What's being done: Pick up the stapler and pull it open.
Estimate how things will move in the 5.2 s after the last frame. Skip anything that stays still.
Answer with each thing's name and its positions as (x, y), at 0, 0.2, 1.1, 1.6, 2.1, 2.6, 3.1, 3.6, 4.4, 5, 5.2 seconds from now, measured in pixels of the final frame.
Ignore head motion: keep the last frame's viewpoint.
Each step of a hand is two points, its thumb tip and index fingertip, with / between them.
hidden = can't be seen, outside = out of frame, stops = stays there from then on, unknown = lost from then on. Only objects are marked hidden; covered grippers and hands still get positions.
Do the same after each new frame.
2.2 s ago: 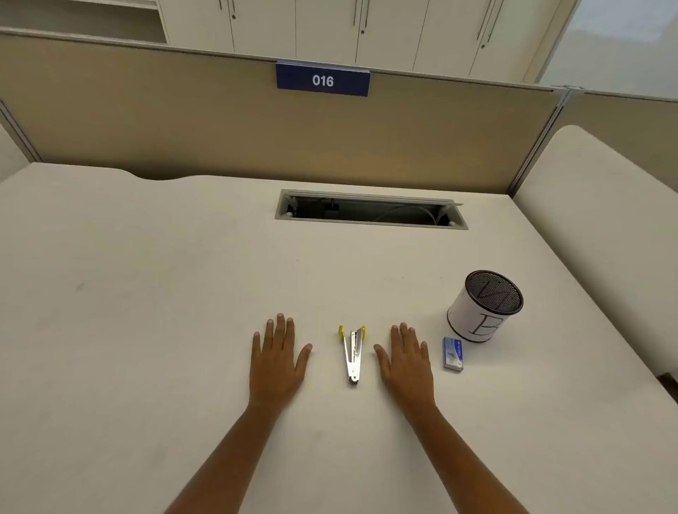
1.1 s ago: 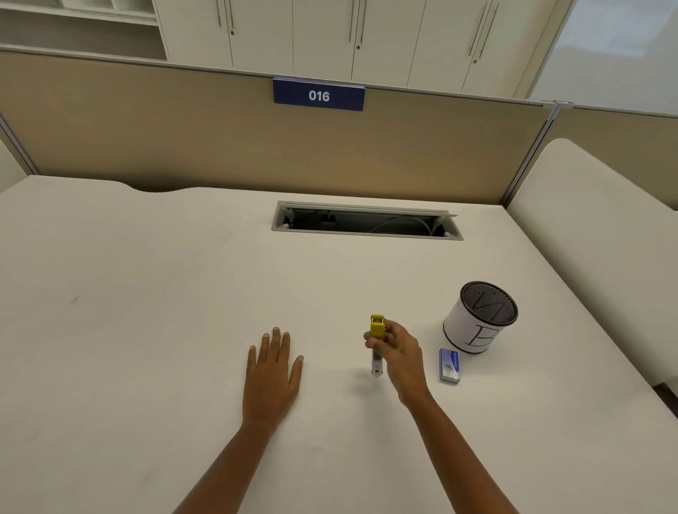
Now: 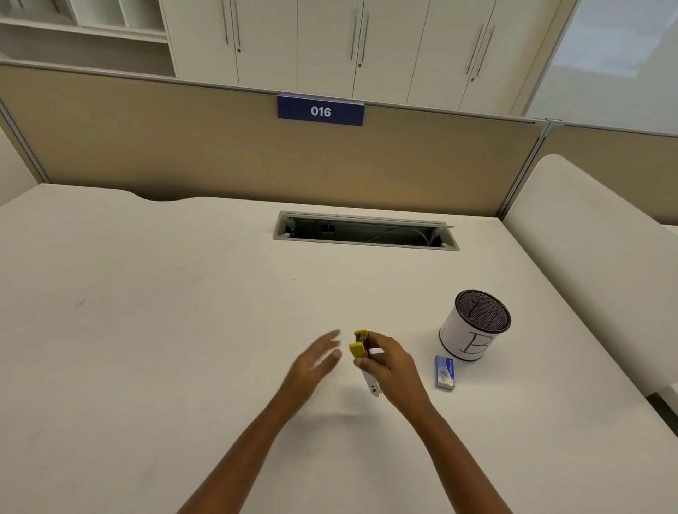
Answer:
yellow and silver stapler: (366, 359) (359, 355) (361, 358) (355, 353) (348, 350) (353, 377) (352, 365) (351, 360) (360, 381) (358, 381) (358, 376)
left hand: (338, 353)/(343, 333) (360, 355)/(364, 333) (365, 363)/(373, 343) (360, 361)/(361, 348) (337, 343)/(351, 341) (350, 335)/(368, 348) (371, 358)/(369, 350) (371, 349)/(371, 352) (356, 333)/(361, 341) (357, 330)/(361, 349) (333, 326)/(362, 346)
right hand: (356, 358)/(356, 334) (355, 356)/(356, 327) (368, 363)/(358, 349) (359, 361)/(352, 340) (351, 355)/(352, 342) (347, 371)/(355, 356) (349, 370)/(358, 347) (361, 366)/(350, 347) (349, 366)/(353, 370) (345, 365)/(355, 384) (350, 361)/(352, 381)

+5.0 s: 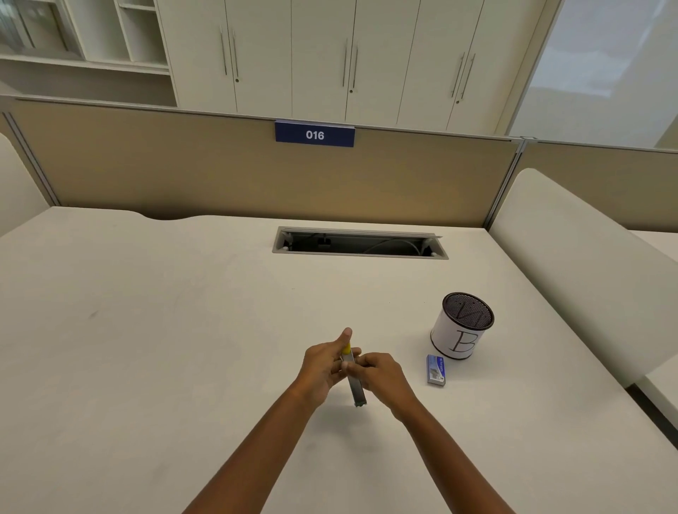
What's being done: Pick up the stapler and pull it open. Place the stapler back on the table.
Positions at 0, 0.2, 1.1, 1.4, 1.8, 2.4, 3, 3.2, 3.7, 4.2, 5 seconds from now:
yellow and silver stapler: (354, 375) (353, 371) (359, 369) (354, 364) (342, 375) (345, 380) (348, 377) (349, 368) (336, 372) (326, 354) (337, 359)
left hand: (352, 329)/(356, 346) (330, 327)/(357, 344) (333, 346)/(350, 353) (341, 343)/(359, 351) (331, 349)/(351, 354) (355, 339)/(366, 350) (353, 336)/(364, 347) (340, 326)/(363, 348) (336, 344)/(349, 354) (309, 334)/(324, 338) (303, 324)/(320, 324)
right hand: (342, 361)/(351, 377) (346, 357)/(348, 375) (365, 355)/(349, 366) (352, 352)/(353, 346) (336, 341)/(338, 341) (348, 354)/(359, 333) (351, 348)/(352, 337) (344, 339)/(344, 335) (338, 343)/(342, 345) (339, 354)/(331, 351) (359, 397)/(375, 392)

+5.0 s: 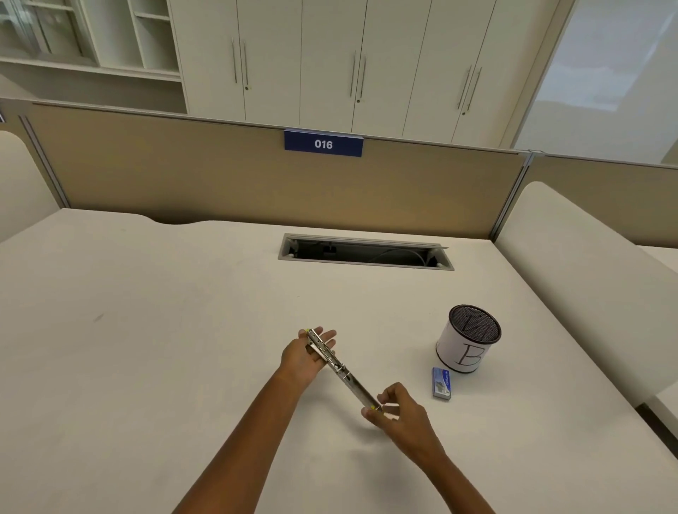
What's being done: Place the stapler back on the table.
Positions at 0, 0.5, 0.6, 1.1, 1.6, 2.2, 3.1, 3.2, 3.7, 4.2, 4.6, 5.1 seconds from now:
yellow and silver stapler: (342, 370) (340, 383) (344, 382) (353, 389) (341, 377) (334, 376) (348, 383) (349, 382) (354, 383) (374, 372) (387, 365) (374, 388)
left hand: (308, 333)/(325, 333) (303, 336)/(326, 340) (310, 336)/(334, 338) (325, 337)/(342, 342) (317, 340)/(340, 342) (313, 338)/(333, 342) (350, 327)/(369, 327) (360, 327)/(376, 328) (335, 331)/(353, 333) (314, 339)/(330, 344) (316, 343)/(329, 346) (340, 360)/(341, 351)
right hand: (364, 409)/(380, 405) (376, 367)/(360, 366) (369, 357)/(348, 348) (344, 355)/(328, 327) (342, 377)/(335, 366) (326, 371)/(327, 370) (343, 383)/(335, 379) (345, 380)/(334, 375) (349, 374)/(347, 386) (382, 376)/(387, 377) (389, 372)/(397, 372) (366, 381)/(366, 387)

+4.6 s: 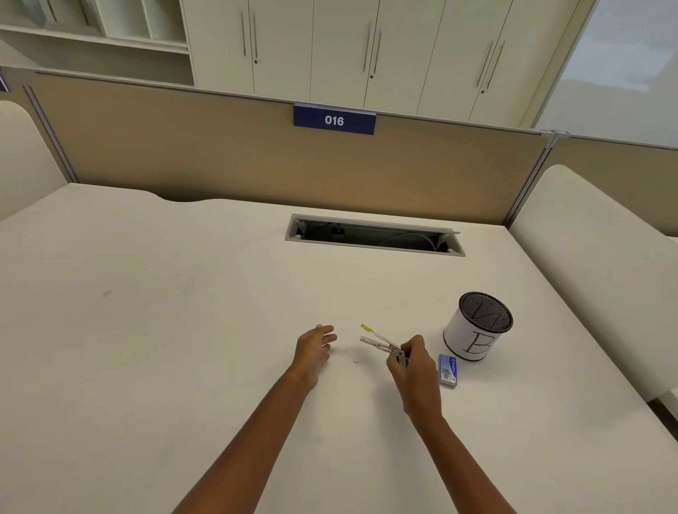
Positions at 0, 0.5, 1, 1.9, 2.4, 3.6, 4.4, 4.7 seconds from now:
yellow and silver stapler: (393, 350) (379, 372) (396, 358) (354, 395) (341, 393) (337, 396) stops
left hand: (322, 326)/(335, 329) (346, 343)/(347, 335) (333, 348)/(338, 340) (335, 345)/(340, 355) (322, 351)/(324, 355) (322, 345)/(324, 341) (304, 375)/(298, 383) (303, 374)/(299, 380)
right hand: (395, 357)/(403, 358) (372, 365)/(371, 371) (397, 364)/(404, 361) (344, 376)/(343, 389) (347, 381)/(340, 383) (369, 363)/(357, 357) (466, 316)/(453, 309) (504, 309)/(488, 298)

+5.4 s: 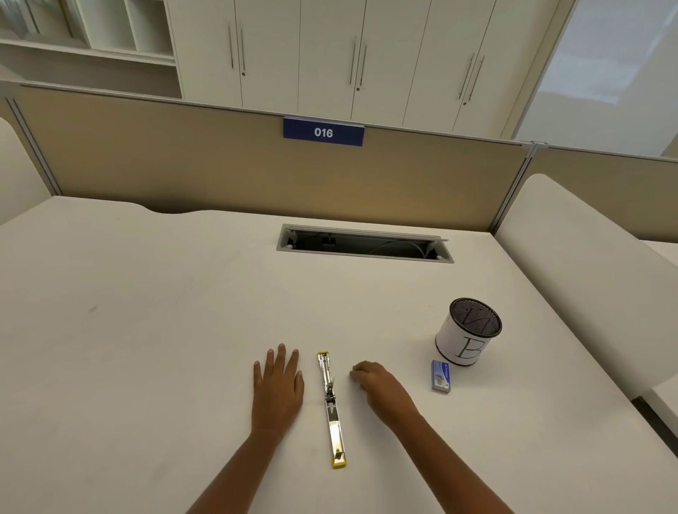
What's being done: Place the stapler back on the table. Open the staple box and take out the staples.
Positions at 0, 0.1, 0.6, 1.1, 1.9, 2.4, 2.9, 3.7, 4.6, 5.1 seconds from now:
small blue staple box: (441, 376) (441, 376) (441, 376) (441, 376) (441, 376) (441, 376) (441, 376) (441, 376) (398, 359) (352, 351)
left hand: (295, 387)/(292, 388) (295, 388)/(292, 386) (298, 389)/(295, 391) (297, 385)/(293, 385) (296, 385)/(292, 386) (297, 383)/(293, 384) (298, 380)/(294, 378) (298, 384)/(294, 385) (345, 335)/(346, 316) (341, 334)/(354, 340)
right hand: (370, 379)/(351, 366) (372, 381)/(358, 377) (367, 384)/(363, 381) (449, 324)/(449, 322) (484, 309)/(483, 320) (393, 382)/(387, 380) (369, 385)/(366, 383) (492, 317)/(491, 317) (394, 370)/(406, 365) (351, 364)/(358, 352)

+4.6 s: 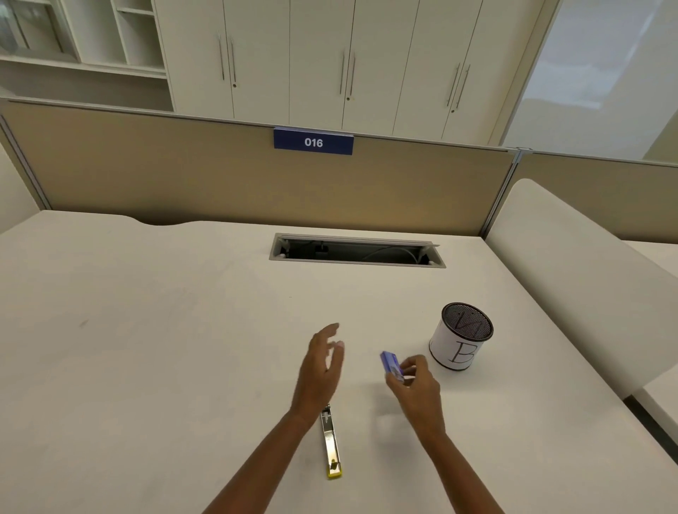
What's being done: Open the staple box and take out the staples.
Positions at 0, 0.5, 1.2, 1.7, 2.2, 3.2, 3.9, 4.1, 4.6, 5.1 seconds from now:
small blue staple box: (392, 366) (346, 359) (342, 355) (339, 352) (338, 352) (343, 355) (347, 353) (347, 352) (349, 353) (349, 357)
left hand: (339, 343)/(339, 324) (334, 342)/(347, 349) (325, 339)/(341, 342) (322, 340)/(340, 335) (320, 342)/(340, 337) (329, 343)/(348, 343) (333, 339)/(353, 340) (334, 339)/(353, 340) stops
right hand: (388, 377)/(400, 372) (344, 373)/(351, 360) (349, 371)/(346, 358) (356, 359)/(350, 344) (353, 360)/(345, 345) (353, 382)/(353, 375) (355, 361)/(350, 356) (357, 359)/(353, 356) (359, 351)/(355, 348) (357, 360)/(353, 350)

